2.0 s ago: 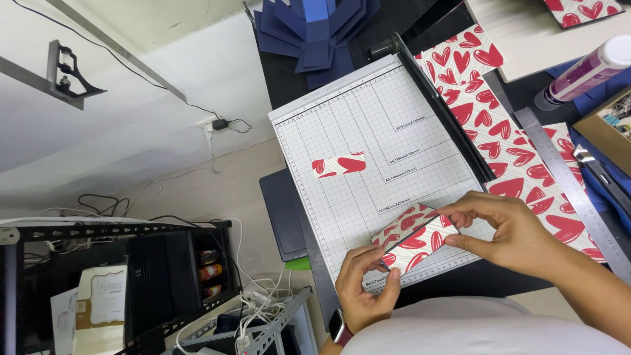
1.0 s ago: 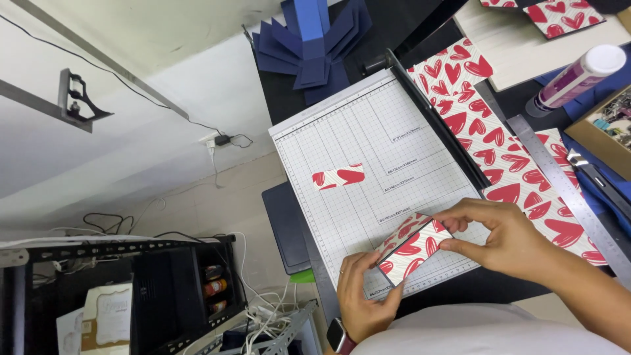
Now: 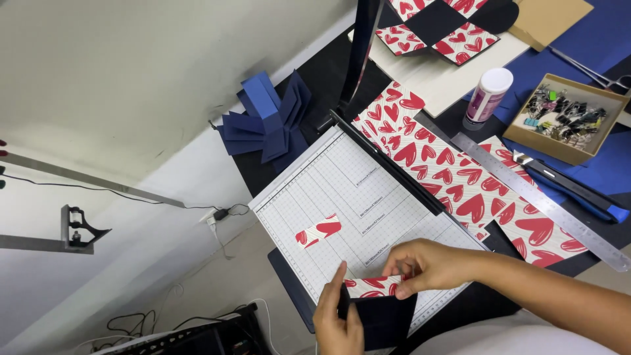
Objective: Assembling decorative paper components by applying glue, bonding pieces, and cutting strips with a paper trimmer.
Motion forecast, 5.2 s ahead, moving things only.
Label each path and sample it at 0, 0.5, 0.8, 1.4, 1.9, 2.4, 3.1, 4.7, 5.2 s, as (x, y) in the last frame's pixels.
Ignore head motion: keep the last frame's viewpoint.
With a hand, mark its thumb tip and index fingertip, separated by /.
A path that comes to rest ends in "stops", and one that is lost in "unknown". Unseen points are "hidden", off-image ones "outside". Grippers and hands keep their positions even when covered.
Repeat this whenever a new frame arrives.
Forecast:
heart-patterned black box lid: (380, 316) (365, 307) (358, 283) (369, 281) (369, 287) stops
small heart-patterned paper strip: (374, 287) (342, 236) (336, 237) stops
short heart-patterned paper piece: (390, 108) (390, 108) (390, 108) (380, 113) (394, 107) (392, 120) (375, 121) stops
left hand: (345, 303)/(343, 263) (342, 306)/(338, 279) (387, 301)/(391, 298) (394, 287)/(392, 288) (352, 208)/(350, 199) (352, 159)/(343, 149) (360, 155)/(341, 139) (362, 156)/(341, 138) (360, 161)/(338, 139)
right hand: (397, 297)/(385, 282) (353, 253)/(350, 249) (365, 194)/(373, 201) (386, 122)/(404, 74) (415, 92)/(421, 76) (409, 105)/(416, 96) (398, 113)/(398, 101) (399, 115)/(398, 102) unknown

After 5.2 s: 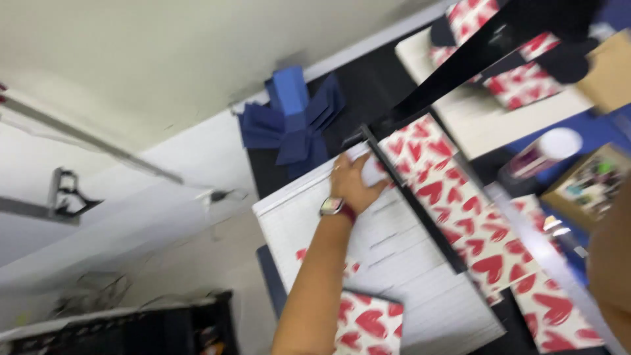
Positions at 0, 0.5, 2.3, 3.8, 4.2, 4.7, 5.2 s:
short heart-patterned paper piece: (414, 148) (416, 158) (420, 155) (411, 156) (403, 153) stops
left hand: (388, 184)/(369, 154) (389, 182)/(370, 155) (391, 183)/(371, 157) (381, 183)/(372, 175) (388, 181)/(373, 159) (388, 180)/(371, 156) (388, 182)/(370, 155)

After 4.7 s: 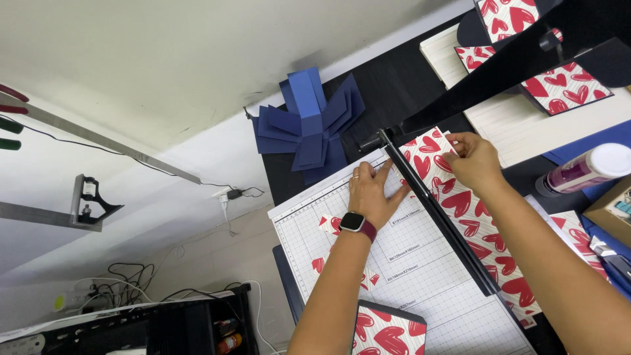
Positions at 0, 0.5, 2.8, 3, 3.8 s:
short heart-patterned paper piece: (424, 157) (422, 159) (433, 170) (430, 162) (443, 157)
paper trimmer with black-handled blade arm: (396, 258) (396, 258) hidden outside hidden

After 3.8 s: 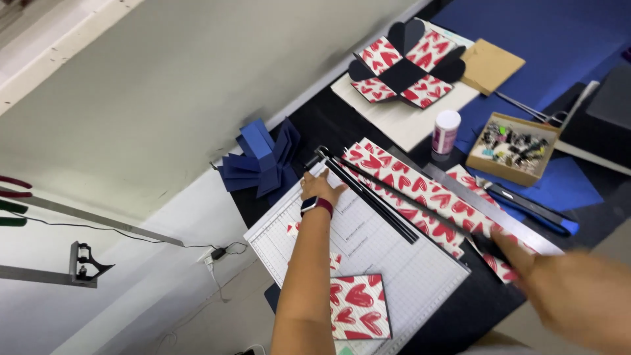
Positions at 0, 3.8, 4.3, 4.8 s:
long heart-patterned paper sheet: (426, 192) (446, 184) (434, 183) hidden

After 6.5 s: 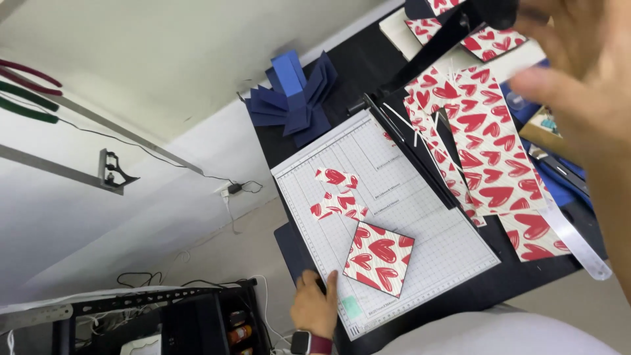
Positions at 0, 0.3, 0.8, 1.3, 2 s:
small heart-patterned paper strip: (347, 206) (347, 206) (352, 202) (297, 252) hidden
purple glue bottle with white cap: (565, 63) (565, 63) (565, 63) (526, 110) (479, 166)
left hand: (332, 269)/(318, 278) (328, 221)/(319, 210) (342, 204)/(327, 182) (278, 252)/(279, 244) (490, 202)/(465, 189)
right hand: (520, 88)/outside (485, 174)/(484, 140) (530, 117)/(524, 121) (546, 29)/(481, 32) (471, 148)/(483, 137)

